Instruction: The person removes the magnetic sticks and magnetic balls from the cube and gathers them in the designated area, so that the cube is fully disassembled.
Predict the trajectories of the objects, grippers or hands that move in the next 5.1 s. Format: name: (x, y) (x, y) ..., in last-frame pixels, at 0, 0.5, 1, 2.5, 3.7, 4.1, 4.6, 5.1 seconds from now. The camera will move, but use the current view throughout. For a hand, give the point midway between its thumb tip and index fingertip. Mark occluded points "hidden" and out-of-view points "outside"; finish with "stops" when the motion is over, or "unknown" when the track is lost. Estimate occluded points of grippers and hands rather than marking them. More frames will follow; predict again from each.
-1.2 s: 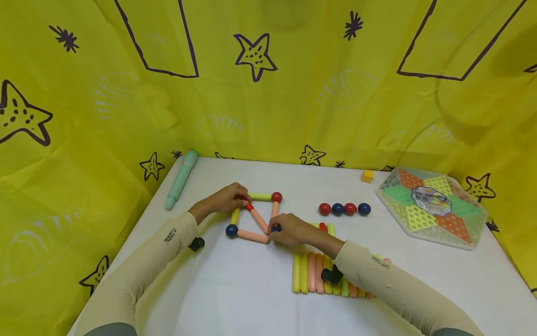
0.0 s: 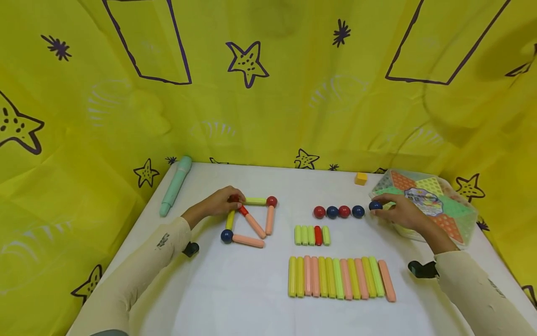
long pink magnetic stick: (270, 220) (270, 220) (270, 220) (267, 223) (281, 216) (277, 202) (280, 203) (360, 240)
right hand: (376, 207) (374, 213) (374, 212) (274, 203) (275, 203) (279, 203) (280, 204) (348, 229)

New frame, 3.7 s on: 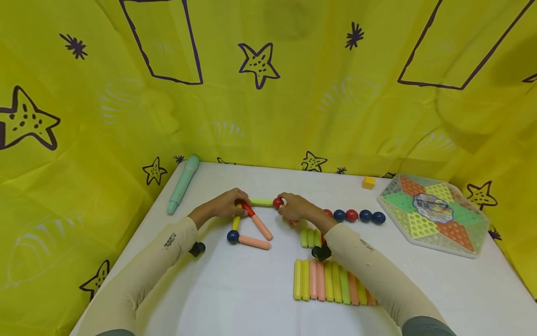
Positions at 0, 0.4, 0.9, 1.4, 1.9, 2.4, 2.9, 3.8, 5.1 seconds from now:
long pink magnetic stick: (289, 218) (285, 204) (289, 204) (373, 245) (418, 289) (413, 282) (412, 282) (419, 288) (419, 288)
right hand: (282, 205) (286, 205) (287, 206) (357, 233) (409, 272) (404, 281) (405, 277) (330, 207) (278, 200)

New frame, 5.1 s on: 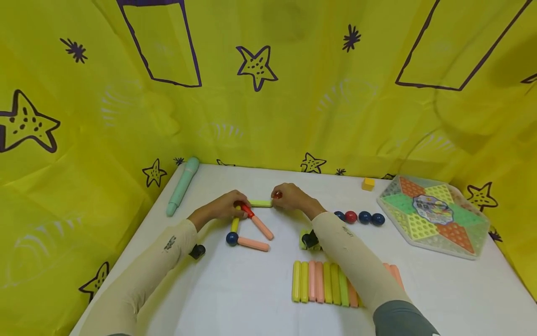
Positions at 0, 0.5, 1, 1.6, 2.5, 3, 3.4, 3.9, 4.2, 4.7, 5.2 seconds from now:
red magnetic ball: (277, 195) (309, 199) (312, 210) stops
long pink magnetic stick: (263, 228) (263, 228) (263, 228) (263, 228) (263, 228) (263, 228) (264, 228) (270, 226) (287, 219) (394, 257) (407, 279)
right hand: (277, 202) (309, 203) (314, 214) (316, 217) (311, 203) (271, 215) (259, 225) (263, 219) (281, 211) (386, 244) (408, 266)

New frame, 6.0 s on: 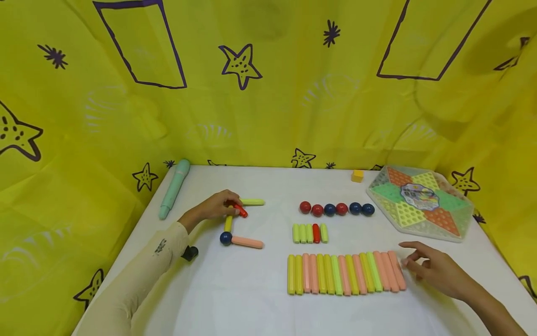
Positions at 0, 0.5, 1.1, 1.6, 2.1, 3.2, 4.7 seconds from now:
long lime green magnetic stick: (253, 202) (253, 202) (253, 202) (246, 203) (243, 202) (240, 202) (328, 208)
right hand: (405, 255) (389, 241) (289, 208) (251, 204) (249, 205) (244, 205) (323, 205)

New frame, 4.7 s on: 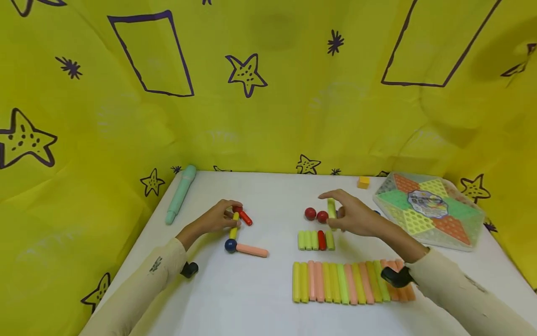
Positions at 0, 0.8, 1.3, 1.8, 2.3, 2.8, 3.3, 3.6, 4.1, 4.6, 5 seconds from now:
long lime green magnetic stick: (332, 214) (424, 276) (418, 280) (414, 281) stops
short red magnetic stick: (246, 218) (246, 218) (246, 218) (246, 218) (246, 218) (244, 214) (247, 210) (246, 209) (250, 206) (309, 216) (345, 242)
right hand: (327, 211) (416, 268) (414, 266) (416, 257) (305, 216) (250, 217) (249, 214) (247, 213) (249, 213) (300, 218) (341, 239)

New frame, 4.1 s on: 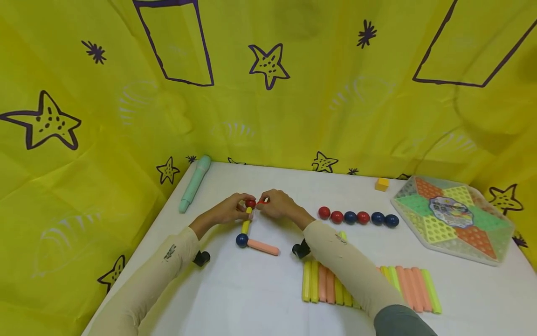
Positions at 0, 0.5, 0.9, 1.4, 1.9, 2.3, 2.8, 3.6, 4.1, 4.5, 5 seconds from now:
short red magnetic stick: (263, 201) (324, 216) (360, 245) (356, 244) (350, 243) stops
long pink magnetic stick: (263, 247) (263, 247) (263, 247) (263, 247) (263, 247) (263, 247) (259, 246) (265, 249) (313, 236) (422, 265) (448, 288)
right hand: (262, 208) (315, 218) (356, 241) (356, 240) (353, 237) (344, 225) (257, 245) (256, 241) (303, 226) (412, 244) (442, 268)

